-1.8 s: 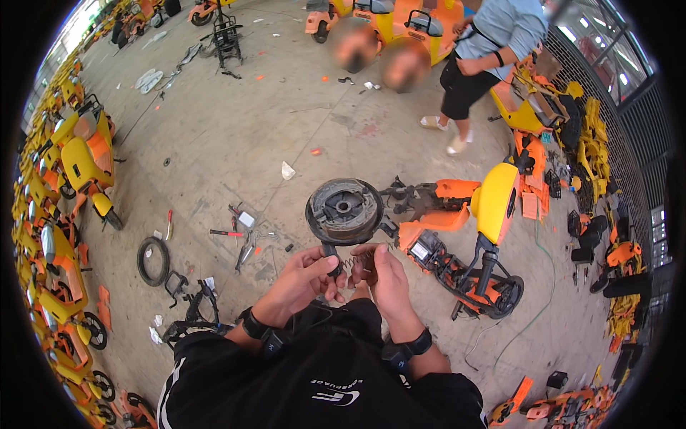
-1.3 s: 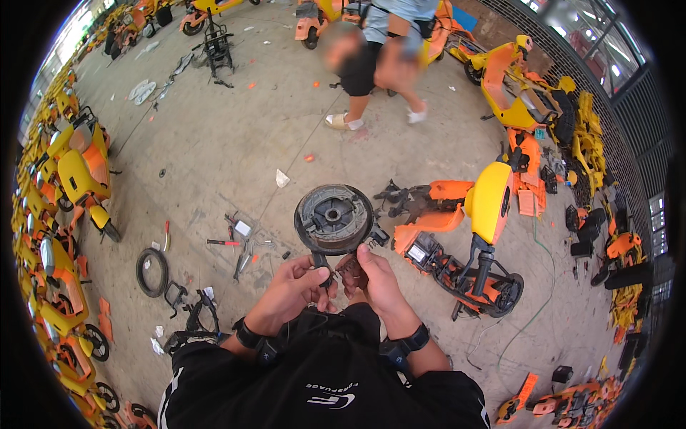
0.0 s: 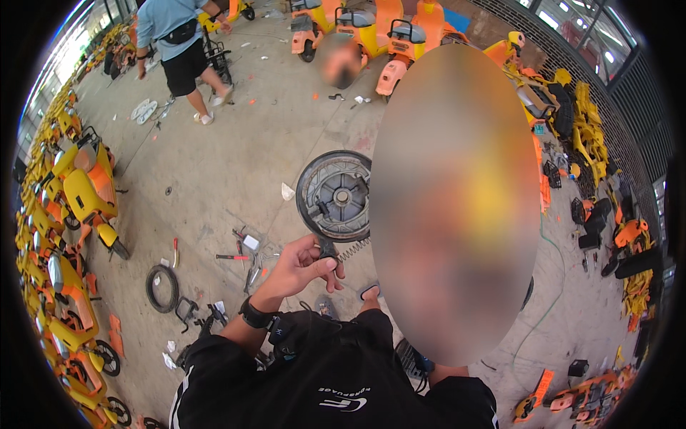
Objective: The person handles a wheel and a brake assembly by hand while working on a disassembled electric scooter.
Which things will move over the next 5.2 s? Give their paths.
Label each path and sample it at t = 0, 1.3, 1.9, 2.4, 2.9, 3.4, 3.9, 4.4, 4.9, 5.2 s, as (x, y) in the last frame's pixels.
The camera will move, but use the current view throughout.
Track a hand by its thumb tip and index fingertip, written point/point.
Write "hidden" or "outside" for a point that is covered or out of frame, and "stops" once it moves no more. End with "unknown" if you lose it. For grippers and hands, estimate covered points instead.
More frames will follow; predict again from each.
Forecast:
round drum brake assembly: (341, 197) (360, 265) (376, 287) (383, 314) (448, 304) (459, 304) (460, 309) (464, 312) stops
small metal coil spring: (355, 249) hidden hidden hidden hidden (481, 319) hidden hidden hidden hidden
left hand: (332, 260)/(337, 249) (350, 258)/(346, 263) (365, 288)/(364, 292) (371, 315)/(374, 322) (446, 313)/(449, 316) (455, 306)/(455, 309) (458, 311)/(458, 314) stops
right hand: (414, 260)/(403, 263) (429, 398)/(425, 397) (470, 398)/(465, 398) (519, 346)/(514, 345) (488, 335)/(485, 335) (484, 316)/(480, 315) (504, 315)/(499, 310) (496, 299)/(494, 297) (492, 301)/(490, 299) (489, 301)/(488, 299)

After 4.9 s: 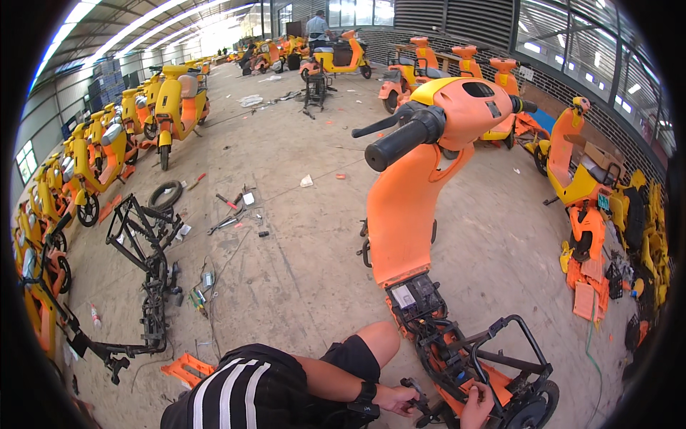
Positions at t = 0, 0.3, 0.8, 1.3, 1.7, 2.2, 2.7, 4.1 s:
round drum brake assembly: (422, 404) (422, 403) (422, 400) (422, 397) (422, 354) (511, 329) (501, 344) (493, 344)
left hand: (419, 399)/(417, 402) (419, 399)/(417, 401) (419, 398)/(418, 400) (418, 394)/(417, 398) (410, 367)/(409, 374) (476, 359)/(474, 363) (470, 368)/(472, 370) (465, 368)/(463, 372)
right hand: (476, 389)/(473, 386) (471, 389)/(471, 384) (467, 389)/(467, 384) (467, 386)/(466, 383) (472, 383)/(471, 380) (513, 380)/(506, 365) (492, 383)/(516, 374) (489, 378)/(503, 370)

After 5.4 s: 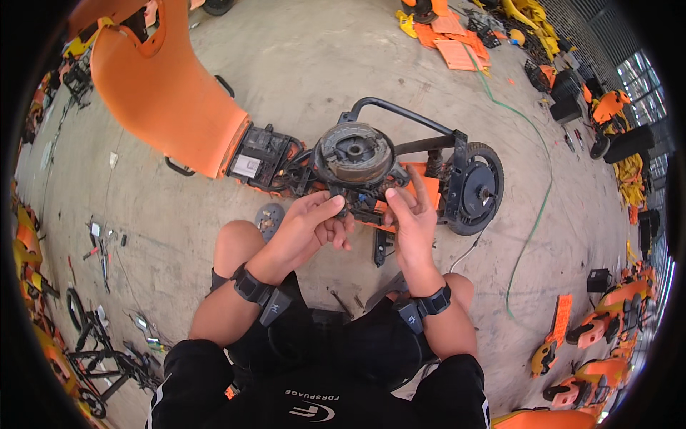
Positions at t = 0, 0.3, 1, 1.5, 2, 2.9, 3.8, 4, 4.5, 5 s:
round drum brake assembly: (355, 154) (354, 158) (357, 147) (359, 153) (369, 150) (364, 150) (378, 158) stops
left hand: (338, 196)/(345, 208) (336, 196)/(344, 208) (354, 203)/(359, 210) (349, 215)/(356, 215) (356, 212)/(364, 212) (354, 207)/(360, 213) (363, 217)/(368, 218) stops
right hand: (391, 191)/(410, 169) (391, 194)/(408, 171) (399, 194)/(388, 188) (381, 200)/(373, 209) (381, 203)/(367, 201) (402, 191)/(387, 199) (399, 190)/(389, 214) (399, 190)/(388, 208) (393, 197)/(385, 206) (387, 201)/(383, 204)

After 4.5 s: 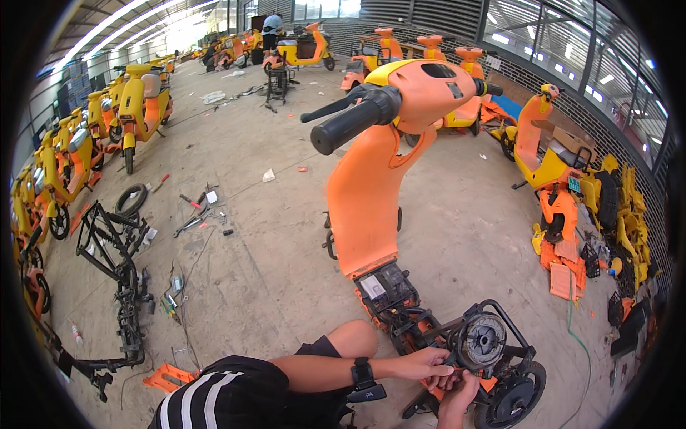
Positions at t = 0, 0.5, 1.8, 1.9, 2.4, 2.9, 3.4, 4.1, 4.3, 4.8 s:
round drum brake assembly: (482, 340) (480, 340) (479, 331) (480, 333) (480, 325) (485, 330) (478, 319) stops
left hand: (452, 369)/(449, 373) (451, 371)/(448, 374) (444, 362)/(447, 364) (444, 364)/(447, 365) (446, 364)/(451, 362) (452, 366)/(453, 368) (453, 354)/(455, 358) (452, 356)/(451, 361) (465, 358)/(461, 365) (452, 356)/(453, 361)
right hand: (470, 371)/(460, 374) (466, 371)/(461, 372) (455, 376)/(460, 362) (464, 376)/(477, 362) (474, 379)/(502, 369) (475, 379)/(496, 369) (472, 378)/(479, 367) (443, 371)/(439, 366) (393, 379)/(395, 364) (365, 364)/(370, 350)

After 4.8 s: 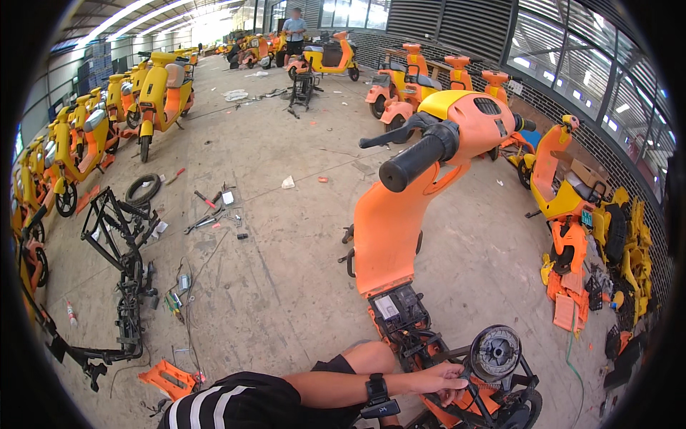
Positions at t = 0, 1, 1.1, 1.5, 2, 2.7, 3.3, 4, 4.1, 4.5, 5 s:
round drum brake assembly: (495, 353) (495, 356) (495, 357) (496, 355) (493, 354) (492, 355) (481, 341) (481, 333) stops
left hand: (466, 381)/(466, 386) (465, 384)/(462, 388) (467, 384)/(463, 389) (468, 383)/(462, 388) (465, 382)/(465, 386) (465, 381)/(461, 386) (452, 368)/(449, 370) (445, 358)/(447, 360) (446, 359)/(448, 361) (445, 347)/(447, 353) (452, 360)/(452, 366)
right hand: (374, 382)/(380, 369) (378, 381)/(385, 371) (378, 381)/(385, 371) (432, 384)/(438, 375) (432, 396)/(441, 386) (432, 394)/(440, 386) (439, 394)/(437, 388) outside outside outside (376, 417)/(379, 421)

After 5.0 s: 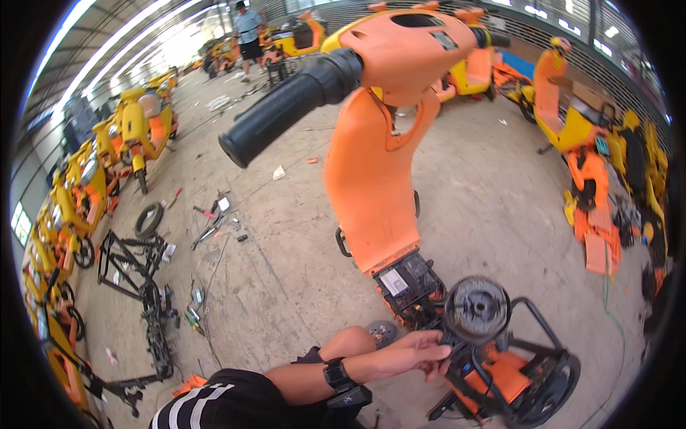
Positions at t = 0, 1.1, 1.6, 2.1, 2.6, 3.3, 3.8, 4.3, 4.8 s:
round drum brake assembly: (477, 309) (486, 368) (482, 363) (478, 361) (470, 360) (467, 360) (476, 366) (477, 356) (480, 363)
left hand: (446, 350)/(449, 356) (457, 399)/(458, 402) (450, 400)/(455, 400) (447, 397)/(451, 398) (430, 399)/(438, 396) (429, 403)/(438, 399) (442, 400)/(444, 400) (443, 396)/(444, 398) (440, 406)/(445, 401)
right hand: (403, 401)/(408, 404) (472, 401)/(465, 394) (483, 393)/(471, 389) (474, 397)/(467, 395) (459, 396)/(449, 390) (459, 401)/(449, 395) (477, 398)/(462, 399) (489, 395)/(508, 381) (474, 403)/(499, 386)

